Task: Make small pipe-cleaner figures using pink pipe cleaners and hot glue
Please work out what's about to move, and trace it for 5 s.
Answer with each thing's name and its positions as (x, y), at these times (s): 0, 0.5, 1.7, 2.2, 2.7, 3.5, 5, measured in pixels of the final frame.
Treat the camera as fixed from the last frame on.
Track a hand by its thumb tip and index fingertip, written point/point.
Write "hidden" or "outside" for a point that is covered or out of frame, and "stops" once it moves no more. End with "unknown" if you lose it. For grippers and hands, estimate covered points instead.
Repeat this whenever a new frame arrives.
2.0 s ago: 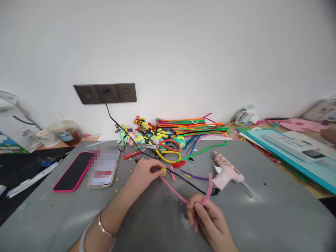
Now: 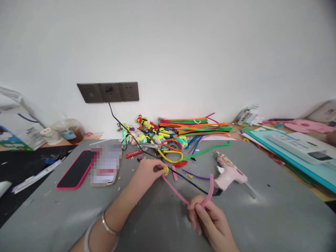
pink pipe cleaner: (189, 204) (189, 204) (206, 182) (189, 159) (193, 159) (192, 159) (203, 168)
folded yellow pipe-cleaner piece: (166, 170) (166, 170) (167, 172) (173, 176) (176, 178) (178, 179) (173, 178)
left hand: (166, 172)/(169, 171) (166, 172)/(168, 172) (170, 164)/(162, 167) (175, 170)/(171, 172) (177, 174)/(174, 175) (179, 185)/(178, 177) (180, 183)/(176, 180)
right hand: (196, 203)/(188, 212) (197, 202)/(188, 211) (187, 184)/(183, 176) (189, 158)/(187, 161) (190, 163)/(187, 165) (188, 160)/(189, 169) (197, 174)/(194, 177)

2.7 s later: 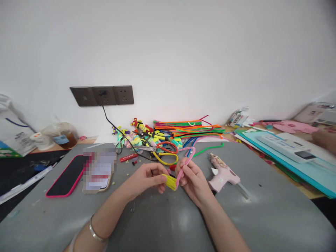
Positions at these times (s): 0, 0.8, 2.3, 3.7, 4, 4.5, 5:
pink pipe cleaner: (186, 162) (186, 162) (196, 171) (190, 178) (191, 186) (197, 182) (182, 167)
folded yellow pipe-cleaner piece: (170, 182) (172, 182) (167, 182) (162, 169) (161, 163) (162, 170) (170, 187)
left hand: (171, 178)/(169, 179) (172, 189)/(172, 181) (174, 186)/(170, 184) (163, 168)/(154, 170) (163, 164)/(156, 167) (167, 172)/(164, 174) (176, 189)/(169, 187)
right hand: (183, 166)/(181, 168) (181, 163)/(183, 172) (189, 177)/(187, 180) (175, 176)/(176, 181) (167, 177)/(171, 183) (171, 176)/(172, 180) (179, 167)/(183, 169)

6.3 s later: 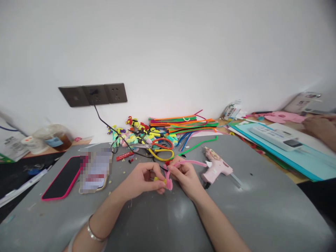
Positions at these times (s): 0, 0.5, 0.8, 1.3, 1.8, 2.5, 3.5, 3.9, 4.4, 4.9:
pink pipe cleaner: (174, 166) (171, 170) (163, 171) (165, 173) (169, 169) (165, 166) (165, 158) (168, 156) (168, 155) (169, 168)
folded yellow pipe-cleaner piece: (161, 181) (153, 163) (148, 158) (149, 158) (154, 159) (151, 161) (150, 155) (153, 156) (153, 158) (158, 166)
left hand: (167, 185)/(159, 182) (158, 162)/(153, 163) (152, 158)/(146, 161) (152, 158)/(147, 160) (155, 161)/(154, 163) (157, 160)/(149, 163) (153, 155)/(151, 150) (154, 158)/(154, 152) (154, 160)/(154, 156) (160, 164)/(162, 163)
right hand: (169, 165)/(171, 171) (165, 166)/(170, 174) (162, 173)/(167, 178) (167, 176)/(168, 179) (177, 171)/(175, 176) (179, 170)/(175, 179) (178, 160)/(173, 160) (185, 155)/(181, 153) (187, 155)/(182, 153) (187, 156)/(182, 161)

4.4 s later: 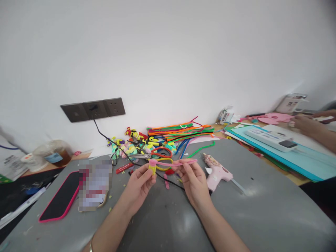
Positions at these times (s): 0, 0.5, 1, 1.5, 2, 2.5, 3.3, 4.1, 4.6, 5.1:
pink pipe cleaner: (167, 165) (169, 178) (169, 175) (170, 177) (167, 179) (155, 166) (143, 157) (136, 157) (137, 160) (138, 160)
folded yellow pipe-cleaner piece: (152, 169) (157, 177) (159, 176) (161, 179) (161, 182) (153, 172) (139, 162) (134, 164) (139, 166) (141, 166)
scissors with red and yellow handles: (155, 155) (155, 155) hidden hidden hidden hidden (153, 153) (163, 181) (160, 184) (160, 182)
left hand: (153, 171)/(153, 167) (159, 175)/(161, 173) (164, 178)/(159, 177) (165, 181)/(160, 182) (167, 187)/(164, 178) (155, 170)/(155, 168) (138, 160)/(136, 158) (130, 161)/(132, 159) (134, 164)/(137, 158) (137, 164)/(136, 160)
right hand: (185, 163)/(181, 162) (185, 166)/(181, 171) (168, 179)/(164, 174) (166, 180)/(165, 179) (162, 181)/(164, 181) (179, 166)/(174, 161) (160, 154)/(156, 151) (161, 197)/(171, 192) (158, 192)/(167, 196) (158, 195)/(173, 198)

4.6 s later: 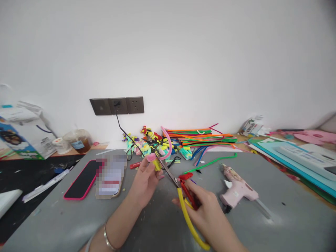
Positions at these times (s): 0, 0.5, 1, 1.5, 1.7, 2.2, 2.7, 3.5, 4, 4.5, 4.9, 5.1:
pink pipe cleaner: (155, 158) (157, 158) (155, 154) (163, 161) (167, 162) (169, 164) (169, 163) (170, 166) (177, 174) (179, 175) (180, 177) (182, 178)
folded yellow pipe-cleaner piece: (157, 165) (159, 165) (158, 162) (166, 170) (168, 171) (167, 173) (167, 171) (162, 168) (171, 174) (174, 177) stops
scissors with red and yellow handles: (180, 186) (180, 184) (179, 162) (179, 158) stops
left hand: (154, 161)/(155, 156) (156, 162)/(154, 158) (158, 159)/(156, 160) (164, 165)/(165, 162) (168, 167)/(167, 162) (167, 167)/(164, 163) (168, 169)/(167, 162) (169, 168)/(171, 165) (175, 175)/(178, 180) (178, 174)/(174, 181) (179, 177)/(176, 181) (179, 178)/(177, 183)
right hand: (173, 194)/(183, 200) (173, 197)/(189, 204) (184, 169)/(185, 167) (167, 162)/(168, 168) (171, 162)/(172, 168) (173, 166)/(176, 173) (171, 168)/(171, 171) (179, 169)/(180, 173) (177, 177)/(174, 173) (181, 171)/(177, 171) (180, 177)/(179, 178) (183, 176)/(180, 179)

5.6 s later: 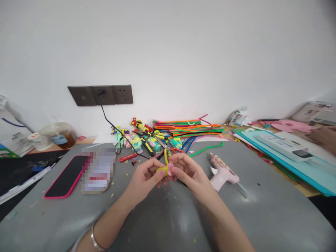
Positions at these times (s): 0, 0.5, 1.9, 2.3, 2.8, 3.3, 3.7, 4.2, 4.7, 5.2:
pink pipe cleaner: (171, 169) (168, 166) (171, 176) (167, 168) (167, 173) (172, 176) (176, 186) (172, 174) (176, 177) (172, 173)
folded yellow pipe-cleaner piece: (163, 170) (162, 172) (165, 177) (161, 170) (160, 176) (164, 180) (167, 185) (164, 170) (168, 177) (166, 174)
left hand: (168, 169)/(166, 173) (163, 164)/(160, 168) (167, 167)/(160, 171) (164, 162)/(158, 167) (164, 166)/(160, 171) (169, 170)/(166, 178) (172, 175)/(165, 181) (166, 169)/(169, 168) (169, 174)/(170, 178) (166, 172)/(159, 176)
right hand: (172, 167)/(170, 163) (169, 171)/(168, 161) (167, 171)/(165, 173) (168, 173)/(165, 176) (177, 167)/(174, 171) (177, 164)/(177, 165) (177, 168)/(169, 171) (173, 171)/(174, 176) (179, 167)/(178, 173) (173, 169)/(172, 171)

